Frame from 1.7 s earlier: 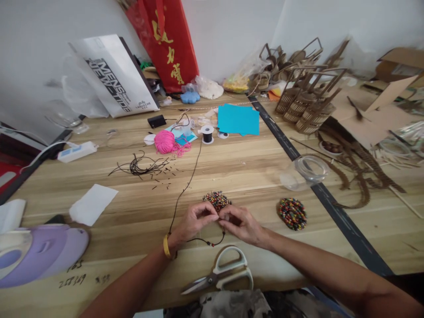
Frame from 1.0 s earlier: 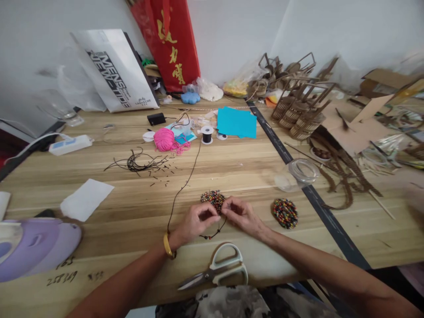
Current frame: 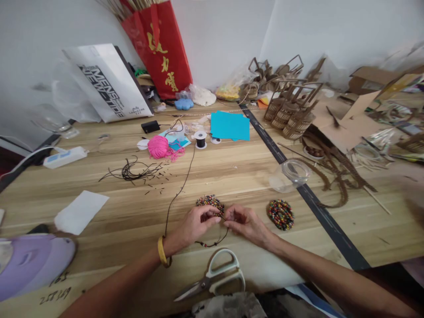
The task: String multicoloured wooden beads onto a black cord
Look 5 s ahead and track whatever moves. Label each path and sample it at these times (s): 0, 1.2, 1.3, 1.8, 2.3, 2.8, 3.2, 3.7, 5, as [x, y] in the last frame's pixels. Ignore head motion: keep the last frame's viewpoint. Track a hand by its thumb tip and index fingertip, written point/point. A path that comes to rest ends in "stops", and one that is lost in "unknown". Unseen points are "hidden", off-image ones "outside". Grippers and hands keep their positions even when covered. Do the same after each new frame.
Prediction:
small wooden bead: hidden hidden hidden hidden hidden hidden hidden [223, 197] [212, 214]
left hand: [220, 219]/[221, 216] [221, 219]/[220, 224] [221, 219]/[219, 224] [220, 215]/[220, 219] [223, 209]/[223, 213] [224, 203]/[223, 206] [227, 206]/[223, 207] [224, 198]/[223, 203] [214, 218]/[211, 216]
right hand: [223, 224]/[227, 223] [221, 222]/[223, 223] [222, 221]/[223, 223] [224, 224]/[225, 226] [229, 230]/[229, 234] [229, 231]/[229, 234] [229, 231]/[230, 233] [229, 231]/[229, 233] [220, 215]/[220, 215]

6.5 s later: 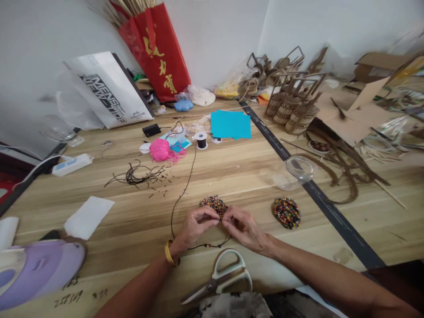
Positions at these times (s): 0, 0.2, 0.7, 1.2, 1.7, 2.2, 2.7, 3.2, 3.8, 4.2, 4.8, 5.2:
right hand: [224, 223]/[224, 226] [225, 223]/[225, 227] [225, 223]/[224, 227] [226, 223]/[225, 227] [225, 223]/[225, 227] [222, 226]/[223, 226] [221, 233]/[222, 228] [223, 238]/[229, 233] [222, 228]/[222, 230] [224, 226]/[223, 228] [224, 225]/[225, 227] [222, 229]/[223, 227]

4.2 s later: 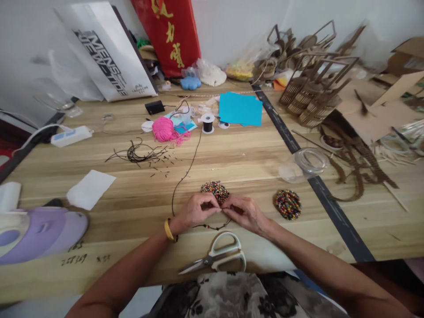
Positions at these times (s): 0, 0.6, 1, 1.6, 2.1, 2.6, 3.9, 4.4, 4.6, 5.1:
small wooden bead: hidden hidden hidden hidden hidden [207, 199] [215, 199] [218, 203] stops
left hand: [221, 210]/[218, 213] [220, 209]/[220, 205] [222, 211]/[220, 213] [220, 211]/[219, 213] [211, 199]/[210, 200] [207, 200]/[206, 202] [217, 202]/[214, 200] [219, 206]/[216, 203] stops
right hand: [224, 210]/[223, 212] [224, 209]/[225, 211] [222, 213]/[223, 211] [223, 211]/[223, 212] [230, 210]/[231, 211] [234, 211]/[235, 213] [229, 201]/[228, 203] [225, 206]/[223, 207] stops

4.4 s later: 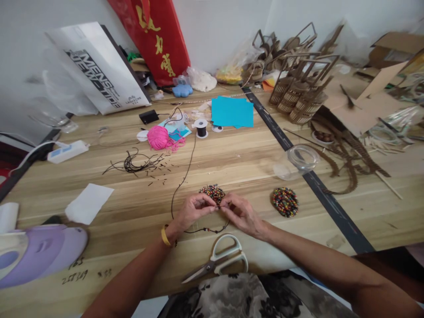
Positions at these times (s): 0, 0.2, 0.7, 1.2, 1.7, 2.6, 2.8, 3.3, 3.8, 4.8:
small wooden bead: [216, 207] [216, 208] [216, 208] [217, 210] [218, 210] [217, 210] [217, 210] [218, 210] [218, 211] [219, 215]
left hand: [218, 210]/[215, 207] [218, 211]/[215, 207] [218, 212]/[215, 208] [218, 213]/[216, 209] [219, 214]/[216, 210] [219, 213]/[216, 209] [219, 214]/[216, 210] [220, 214]/[216, 210] [220, 215]/[217, 211] [221, 217]/[217, 217]
right hand: [223, 209]/[221, 210] [224, 209]/[221, 210] [224, 210]/[223, 212] [223, 211]/[222, 213] [223, 211]/[222, 213] [223, 211]/[222, 213] [223, 211]/[222, 214] [223, 211]/[222, 213] [222, 212]/[222, 214] [222, 221]/[223, 221]

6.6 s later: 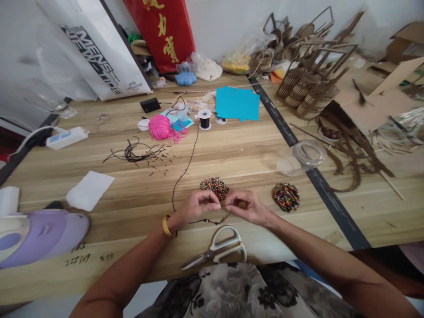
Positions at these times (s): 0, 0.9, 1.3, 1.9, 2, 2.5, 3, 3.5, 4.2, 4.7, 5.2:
black cord: [176, 185] [175, 186] [175, 185] [175, 185] [175, 185] [176, 184] [176, 184] [175, 184] [175, 187] [173, 185] [179, 178]
left hand: [222, 207]/[218, 208] [220, 206]/[217, 209] [220, 204]/[216, 207] [220, 206]/[218, 208] [220, 206]/[217, 208] [218, 205]/[215, 207] [213, 197]/[214, 197] [221, 207]/[219, 206] [216, 205]/[215, 210] [213, 199]/[212, 202] [198, 187]/[199, 188]

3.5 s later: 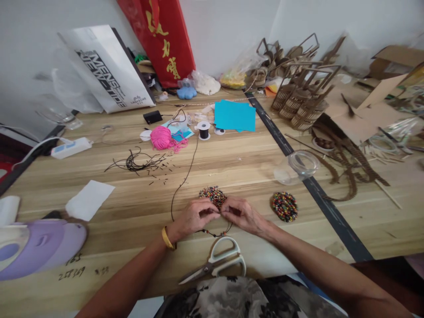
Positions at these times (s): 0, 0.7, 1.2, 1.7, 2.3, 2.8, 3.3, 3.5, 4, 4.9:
black cord: [175, 193] [174, 196] [173, 194] [179, 187] [179, 187] [180, 186] [180, 186] [180, 186] [176, 192] [176, 192]
small wooden bead: hidden hidden hidden hidden hidden hidden hidden [201, 195] [214, 213] [216, 218]
left hand: [219, 216]/[218, 215] [215, 214]/[214, 219] [212, 208]/[211, 211] [198, 196]/[199, 197] [199, 197]/[201, 198] [199, 195]/[201, 197] [200, 196]/[201, 196] [201, 196]/[201, 197] [215, 216]/[211, 213] [218, 222]/[216, 220]

